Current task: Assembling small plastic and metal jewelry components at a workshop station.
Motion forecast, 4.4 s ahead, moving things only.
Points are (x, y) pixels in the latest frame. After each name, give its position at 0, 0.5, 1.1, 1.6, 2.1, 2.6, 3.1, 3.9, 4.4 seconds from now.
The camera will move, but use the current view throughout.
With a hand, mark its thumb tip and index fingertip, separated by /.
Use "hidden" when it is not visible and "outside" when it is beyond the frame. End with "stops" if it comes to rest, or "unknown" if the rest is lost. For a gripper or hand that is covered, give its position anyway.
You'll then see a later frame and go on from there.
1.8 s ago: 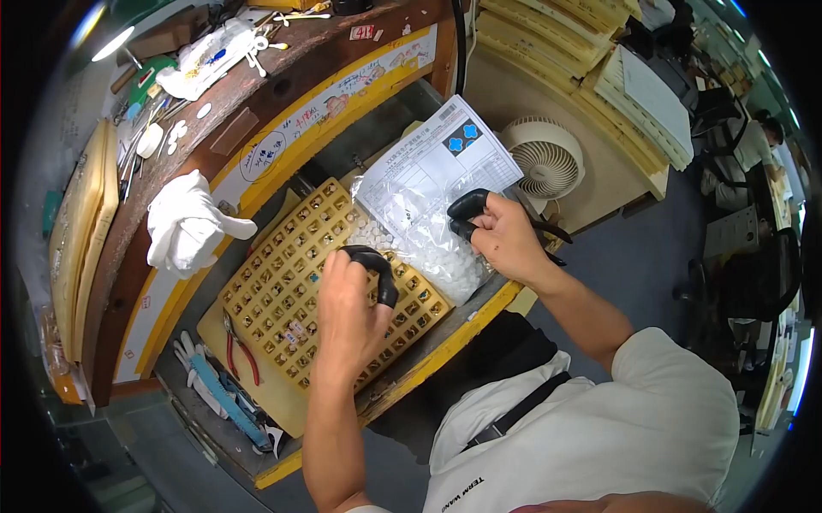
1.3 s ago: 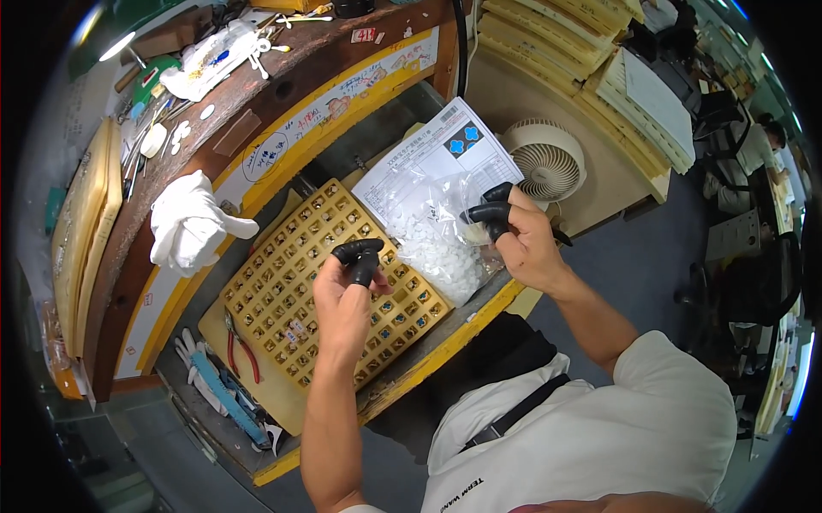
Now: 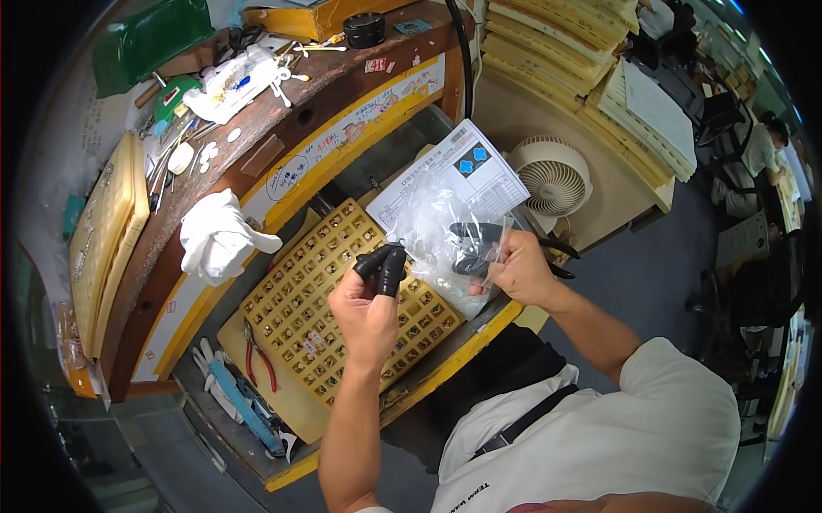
clear plastic bag of white pieces: (444, 244) (442, 243) (444, 245) (447, 252) (453, 260) (452, 272) stops
small gold jewelry setting: (399, 248) (395, 247) hidden hidden hidden (408, 259) (384, 263) (386, 262) (384, 253)
left hand: (392, 261)/(393, 248) (390, 262)/(391, 253) (381, 270)/(385, 258) (422, 298)/(422, 288) (423, 297)/(428, 275) (393, 280)/(393, 258) (383, 275)/(364, 261) (376, 274)/(362, 259) (382, 274)/(373, 259)
right hand: (476, 264)/(461, 252) (473, 268)/(453, 246) (479, 255)/(466, 256) (482, 251)/(485, 255) (522, 241)/(509, 235) (436, 237)/(399, 228) (406, 237)/(392, 232) (404, 246)/(396, 246) (406, 250)/(394, 248)

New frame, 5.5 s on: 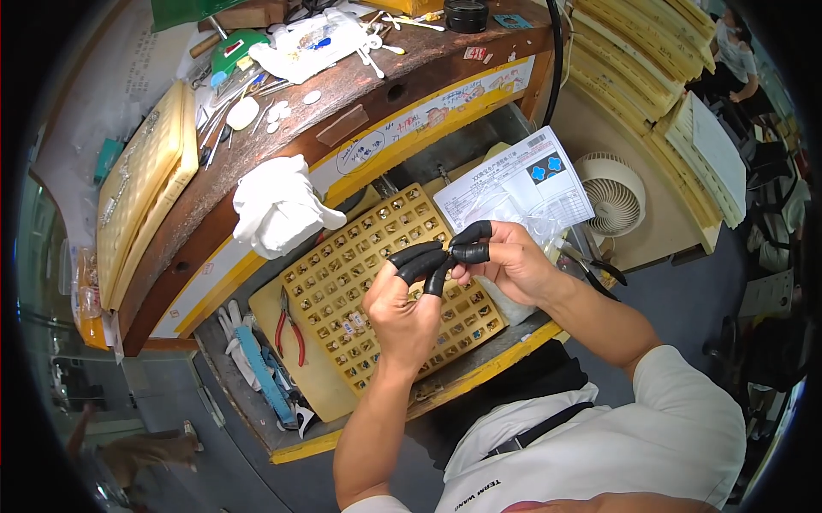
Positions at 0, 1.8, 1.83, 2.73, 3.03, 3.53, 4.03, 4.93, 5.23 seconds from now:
black-handled pliers with white jaws: (584, 265) (584, 265) (584, 265) (581, 264) (615, 252) (493, 329) (491, 330) (560, 295) (594, 264)
small gold jewelry setting: (447, 251) hidden hidden (434, 254) (450, 260) (459, 278) (461, 287) hidden hidden
left hand: (435, 270)/(437, 256) (402, 285)/(409, 256) (400, 286)/(408, 256) (422, 264)/(419, 246) (438, 273)/(440, 253) (447, 291)/(448, 267) (451, 301)/(454, 278) (434, 316)/(450, 295) (425, 321)/(443, 301)
right hand: (471, 247)/(456, 248) (449, 267)/(437, 245) (446, 268)/(436, 248) (593, 295)/(600, 281) (617, 285)/(623, 280) (512, 347)/(487, 359) (507, 347)/(490, 371) (573, 303)/(544, 315) (603, 284)/(579, 291)

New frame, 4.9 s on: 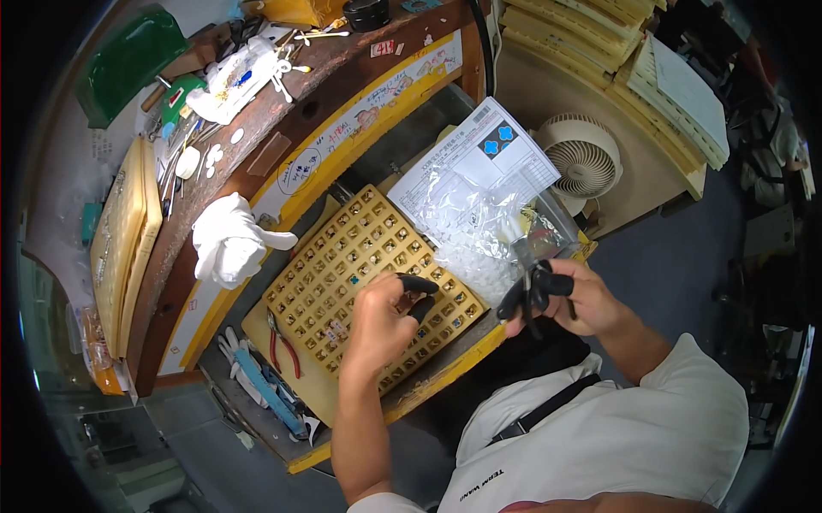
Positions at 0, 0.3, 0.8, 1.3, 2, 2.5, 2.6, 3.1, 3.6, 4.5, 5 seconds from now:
clear plastic bag of white pieces: (473, 237) (473, 237) (473, 237) (473, 237) (478, 238) (471, 236) (477, 232) (478, 218) stops
black-handled pliers with white jaws: (529, 272) (563, 233) stops
left hand: (413, 311)/(424, 287) (404, 318)/(418, 295) (408, 327)/(408, 312) (447, 300)/(446, 282) (455, 292)/(451, 280) (439, 297)/(441, 252) (436, 296)/(438, 250) (428, 260)/(422, 247) (413, 270)/(397, 239) (423, 267)/(419, 251) (428, 263)/(425, 249)
right hand: (546, 278)/(517, 294) (577, 252)/(553, 263) (580, 261)/(591, 253) (538, 239)/(527, 224) (516, 236)/(508, 232) (491, 252)/(492, 247) (487, 258)/(490, 249) (536, 247)/(540, 236) (455, 254)/(441, 243) (448, 249)/(441, 232) (452, 254)/(446, 240)

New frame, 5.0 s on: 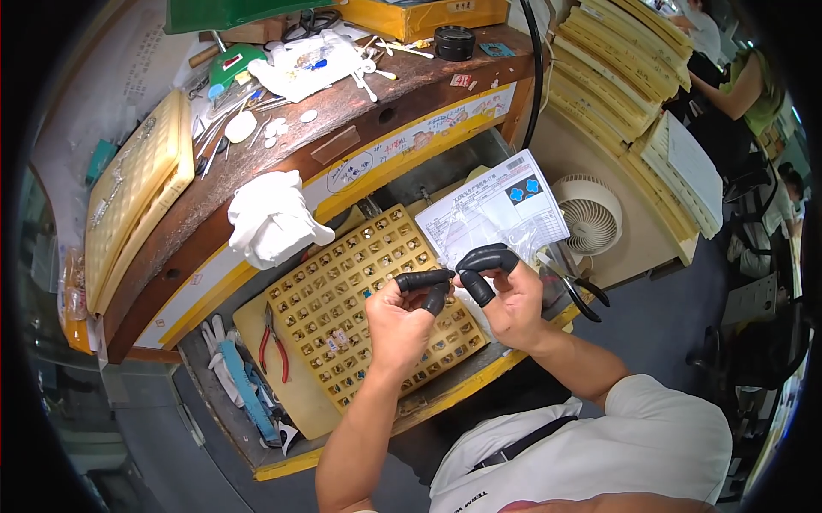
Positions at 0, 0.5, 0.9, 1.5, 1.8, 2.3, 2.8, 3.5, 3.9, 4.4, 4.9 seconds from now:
right hand: (470, 283)/(468, 270) (478, 277)/(477, 265) (479, 278)/(477, 266) (479, 282)/(477, 271) (474, 286)/(468, 276) (472, 278)/(462, 275) stops

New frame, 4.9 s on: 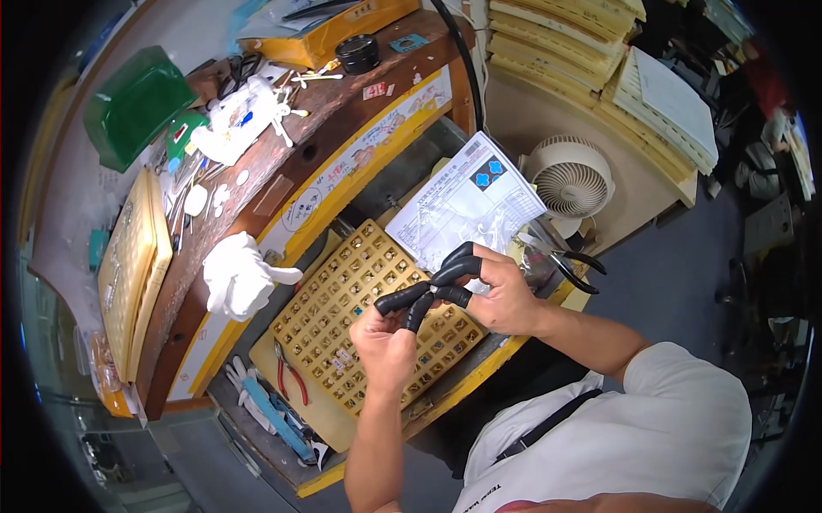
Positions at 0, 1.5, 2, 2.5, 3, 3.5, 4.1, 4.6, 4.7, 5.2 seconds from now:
black-handled pliers with white jaws: (557, 255) (556, 253) (574, 261) (473, 348) (480, 351) (501, 341) (572, 281) (545, 260) (568, 262) (568, 262)
small gold jewelry setting: (433, 289) (405, 283) (430, 286) (438, 310) (446, 315) (427, 317) hidden hidden hidden hidden
left hand: (424, 306)/(420, 289) (408, 295)/(391, 278) (418, 300)/(417, 282) (429, 321)/(426, 302) (438, 330)/(434, 310) (418, 334)/(416, 316) (398, 367)/(397, 353) (404, 368)/(400, 361) (407, 368)/(401, 360) (398, 306)/(391, 292)
right hand: (459, 292)/(441, 283) (578, 267)/(579, 249) (571, 289)/(566, 287) (495, 356)/(484, 381) (499, 359)/(499, 389) (520, 345)/(497, 364) (581, 304)/(578, 302) (555, 272)/(562, 266) (532, 268)/(534, 259) (505, 247)/(501, 230)

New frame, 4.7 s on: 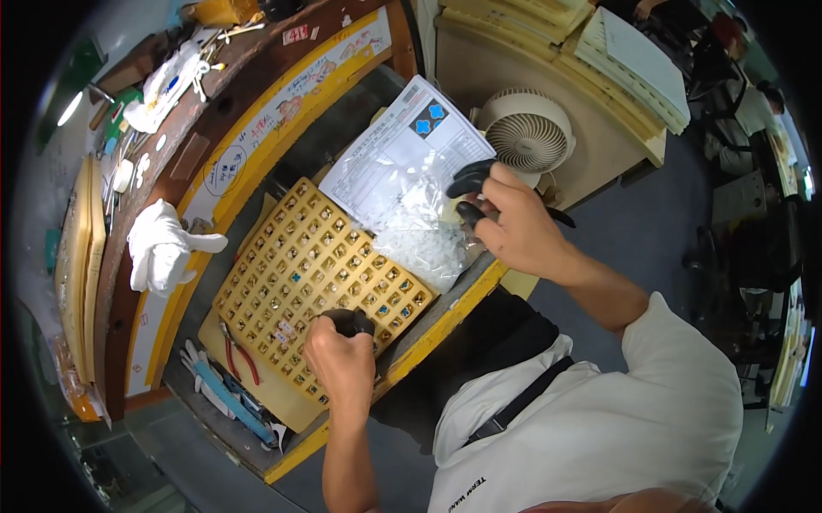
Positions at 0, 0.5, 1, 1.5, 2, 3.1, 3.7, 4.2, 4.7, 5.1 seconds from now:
clear plastic bag of white pieces: (414, 226) (414, 226) (420, 225) (413, 227) (410, 229) (401, 194) stops
small gold jewelry setting: hidden hidden hidden hidden hidden (324, 235) (334, 237) (338, 244) (338, 247) (334, 234)
left hand: (355, 335)/(348, 327) (338, 267)/(330, 253) (351, 224)/(345, 221) (358, 221)/(354, 210) (362, 235)/(360, 213) (324, 256)/(304, 243) (333, 260)/(323, 240) (333, 258)/(323, 244) (335, 259)/(323, 246) (326, 256)/(317, 245)
right hand: (484, 220)/(486, 210) (453, 198)/(447, 179) (431, 222)/(432, 219) (412, 226)/(414, 219) (434, 233)/(429, 226) (347, 227)/(328, 211) (354, 249)/(344, 232) (357, 250)/(349, 238) (355, 249)/(346, 238) (352, 233)/(338, 227)

